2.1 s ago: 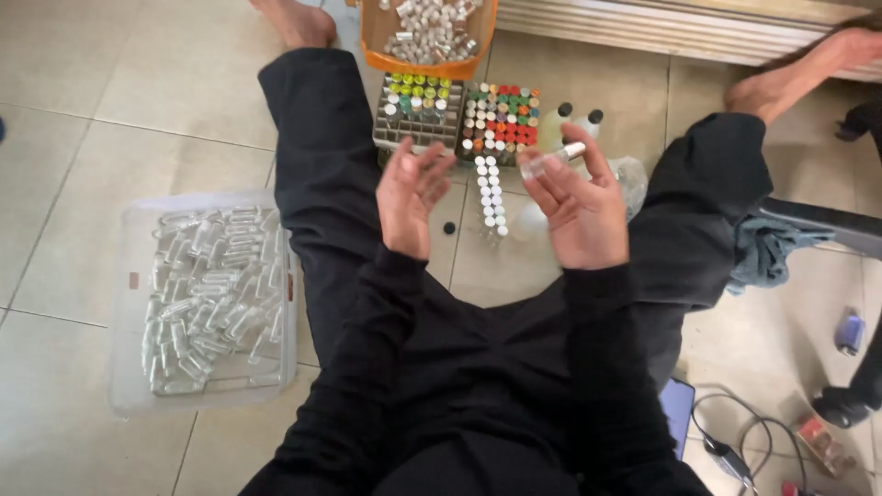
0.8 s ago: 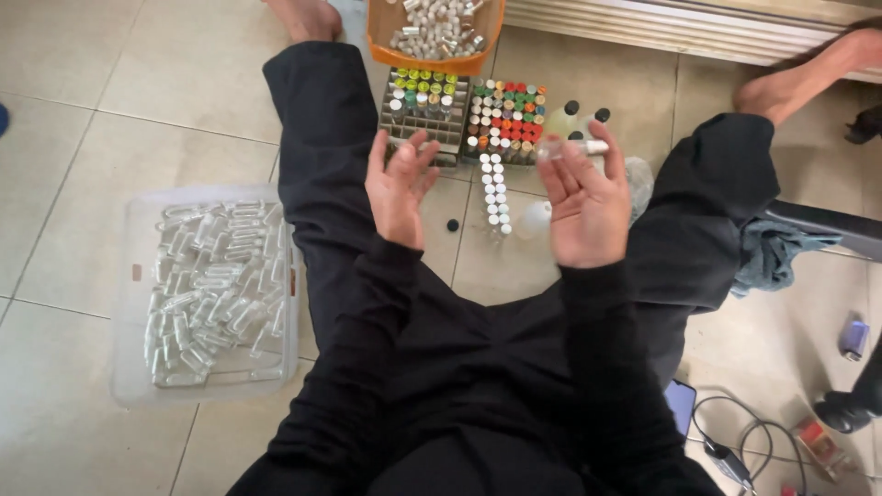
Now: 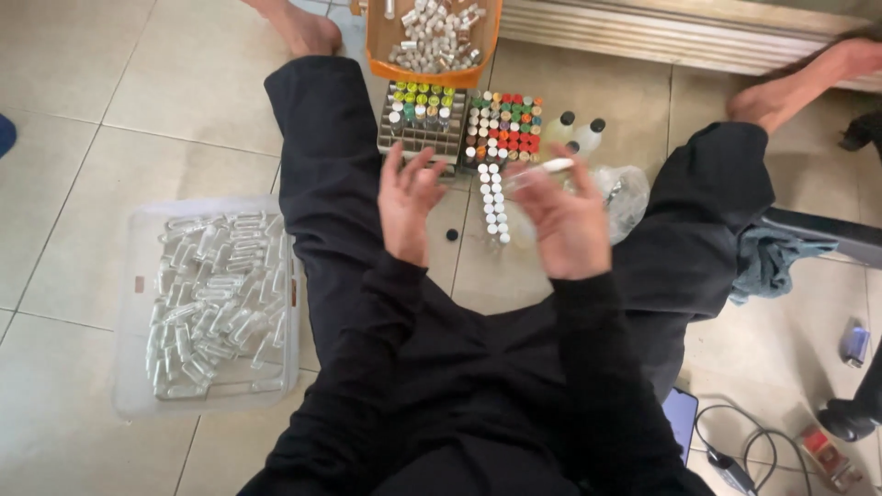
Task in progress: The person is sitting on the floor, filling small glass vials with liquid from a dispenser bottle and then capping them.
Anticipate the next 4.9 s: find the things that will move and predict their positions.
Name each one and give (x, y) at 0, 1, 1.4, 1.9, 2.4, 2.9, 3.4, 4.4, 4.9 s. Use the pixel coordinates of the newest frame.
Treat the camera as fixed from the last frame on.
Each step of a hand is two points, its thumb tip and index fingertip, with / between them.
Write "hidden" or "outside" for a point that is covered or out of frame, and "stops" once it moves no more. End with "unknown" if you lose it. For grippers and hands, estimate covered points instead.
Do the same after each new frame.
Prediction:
glass vial with silver cap: (540, 172) (565, 164) (580, 158) (602, 169) (572, 179) (517, 200) (464, 204) (456, 206) (487, 186)
left hand: (430, 169)/(395, 143) (391, 158)/(383, 132) (386, 168)/(369, 148) (376, 179)/(385, 166) (402, 165)/(405, 148) (436, 172)/(412, 144) (444, 170)/(437, 140) (408, 169)/(416, 138) (446, 143)/(460, 117)
right hand: (530, 174)/(556, 137) (557, 164)/(586, 138) (572, 156)/(601, 131) (595, 164)/(626, 153) (585, 171)/(590, 166) (514, 190)/(542, 164) (443, 214)/(475, 180) (440, 212)/(466, 166) (467, 189)/(500, 141)

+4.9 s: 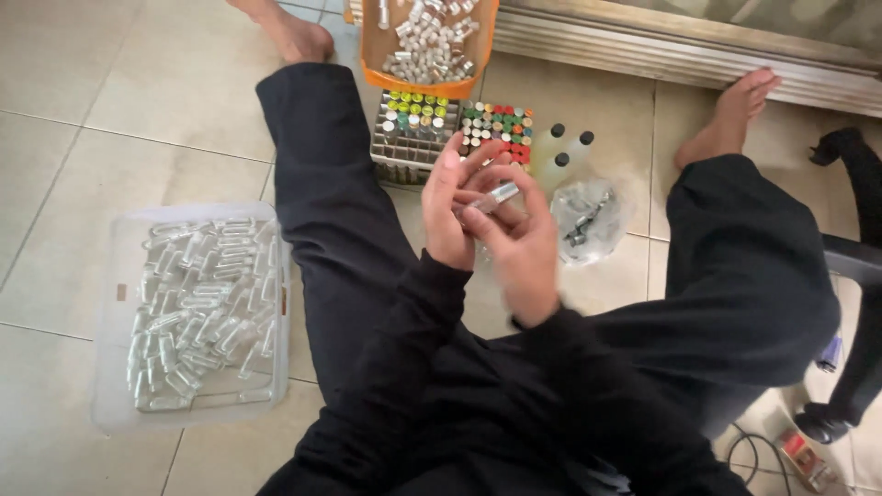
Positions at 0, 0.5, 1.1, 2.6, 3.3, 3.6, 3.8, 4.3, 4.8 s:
glass vial with silver cap: (489, 201) (493, 209) (599, 149) (520, 164) (609, 127) (528, 147) (514, 174) (501, 180) (505, 185)
left hand: (448, 157)/(461, 132) (463, 151)/(493, 114) (407, 157)/(453, 124) (488, 90)/(532, 84) (435, 112)/(489, 107) (457, 121)/(498, 118) (463, 119)/(510, 112) (473, 124)/(510, 105) (469, 139)/(500, 140)
right hand: (470, 204)/(502, 157) (471, 230)/(491, 178) (551, 165)/(620, 99) (484, 182)/(525, 128) (569, 133)/(653, 88) (493, 163)/(548, 102) (493, 180)/(529, 140) (483, 186)/(522, 141) (486, 185)/(504, 148)

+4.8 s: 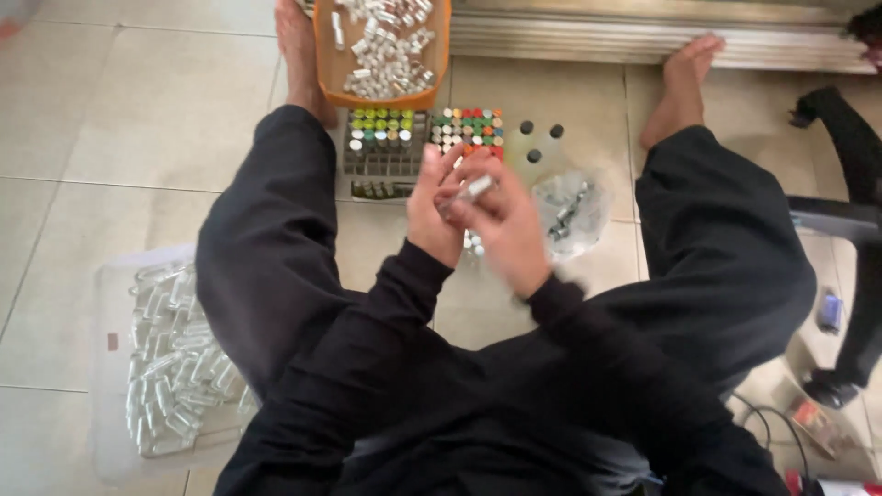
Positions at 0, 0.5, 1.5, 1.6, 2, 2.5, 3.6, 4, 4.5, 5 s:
glass vial with silver cap: (467, 194) (495, 173) (567, 136) (471, 195) (519, 179) (477, 203) (552, 140) (554, 131) (564, 159) (489, 203)
left hand: (429, 151)/(463, 147) (426, 152)/(458, 138) (417, 145)/(458, 122) (432, 151)/(464, 127) (418, 141)/(453, 129) (442, 149)/(462, 124) (419, 145)/(451, 123) (423, 147)/(443, 119) (429, 151)/(451, 129) (433, 158)/(463, 142)
right hand: (448, 197)/(461, 157) (468, 184)/(486, 146) (542, 140)/(594, 93) (450, 202)/(488, 146) (539, 177)/(545, 160) (462, 209)/(480, 189) (537, 141)/(553, 130) (538, 134)/(552, 124) (542, 147)/(568, 142) (500, 183)/(521, 168)

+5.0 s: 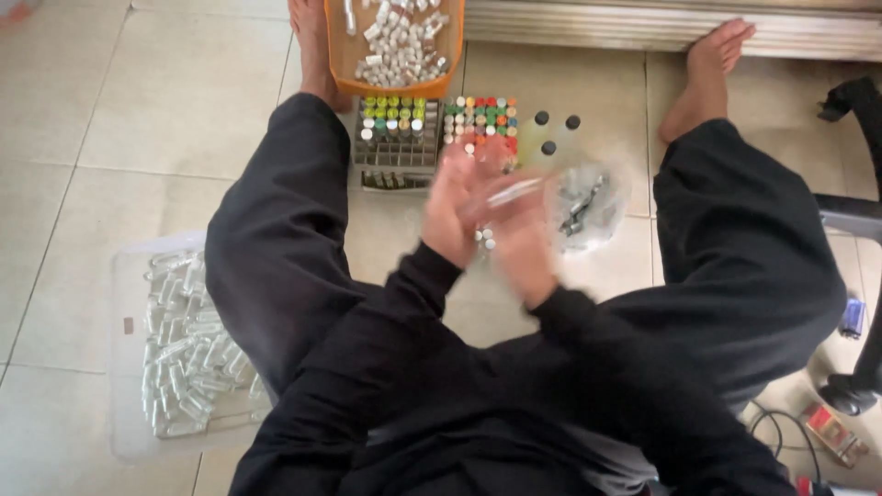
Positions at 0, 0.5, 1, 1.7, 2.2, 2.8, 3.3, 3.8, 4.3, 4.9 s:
glass vial with silver cap: (504, 197) (486, 214) (477, 210) (494, 229) (475, 291) (479, 277) (479, 280) (477, 264) (480, 256) (480, 256)
left hand: (448, 150)/(479, 133) (465, 167)/(485, 153) (450, 173)/(478, 167) (422, 207)/(419, 204) (447, 220)/(446, 218) (450, 297)/(454, 300) (463, 321)/(472, 310) (466, 307)/(469, 279) (473, 294)/(471, 277) (464, 297)/(462, 288)
right hand: (517, 178)/(540, 163) (469, 218)/(488, 199) (460, 216)/(472, 185) (486, 239)/(494, 218) (474, 299)/(474, 286) (478, 286)/(479, 270) (495, 317)/(487, 308) (492, 295)/(481, 272) (488, 290)/(486, 275) (490, 292)/(497, 290)

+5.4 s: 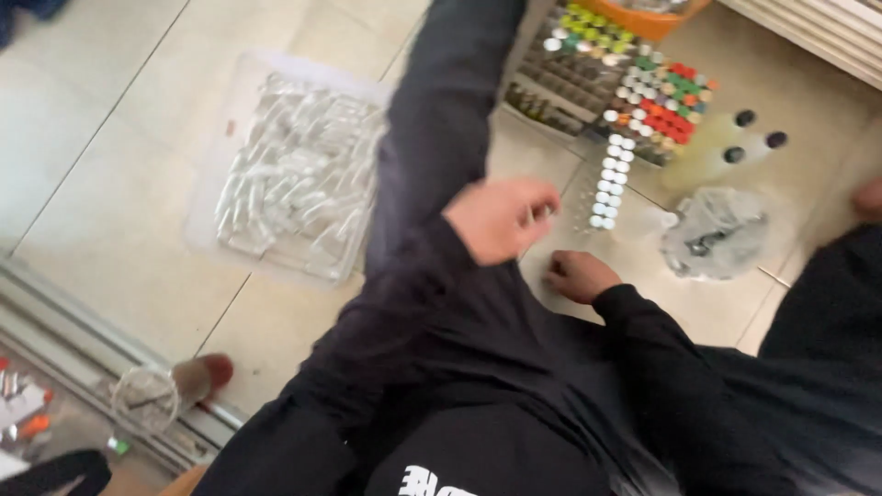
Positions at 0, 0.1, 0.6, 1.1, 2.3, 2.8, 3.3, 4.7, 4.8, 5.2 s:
uncapped clear glass vial: hidden hidden hidden (341, 229) (548, 187) (541, 210) (542, 208) (701, 93) (702, 94) (686, 103)
open white plastic bottle: (648, 220) (648, 220) (648, 220) (648, 220) (648, 220) (631, 211) (655, 200) (829, 81) (831, 73) (824, 75)
left hand: (547, 220)/(554, 206) (478, 155)/(485, 152) (331, 219)/(329, 209) (340, 236)/(342, 223) (566, 198)/(561, 183) (553, 201)/(557, 203) (552, 196)/(557, 200) (690, 103)/(727, 59) (687, 104)/(728, 61) (681, 99)/(716, 71)
right hand: (547, 275)/(557, 275) (544, 278)/(553, 279) (520, 274)/(530, 274) (532, 276)/(542, 276) (639, 246)/(667, 211) (611, 229)/(644, 201) (624, 212)/(660, 192) (790, 126)/(846, 31) (796, 114)/(855, 14) (792, 112)/(841, 30)

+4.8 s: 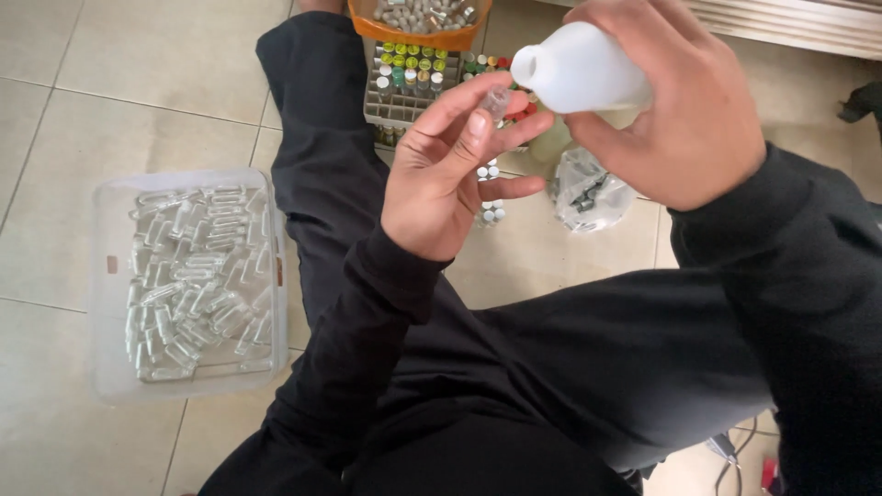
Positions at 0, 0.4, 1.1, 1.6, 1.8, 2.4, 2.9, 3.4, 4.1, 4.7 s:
uncapped clear glass vial: (493, 110) (491, 117) (489, 119) (496, 126) stops
open white plastic bottle: (583, 70) (589, 69) (576, 81) (566, 78) stops
left hand: (481, 122)/(506, 79) (481, 117)/(507, 86) (477, 116)/(500, 82) (485, 123)/(502, 91) stops
right hand: (573, 106)/(576, 26) (580, 101)/(582, 36) (572, 106)/(571, 34) (571, 89)/(564, 30) (572, 86)/(562, 28) (580, 89)/(565, 29) (593, 95)/(564, 33) (600, 90)/(564, 37) (606, 84)/(567, 34) (612, 88)/(564, 33)

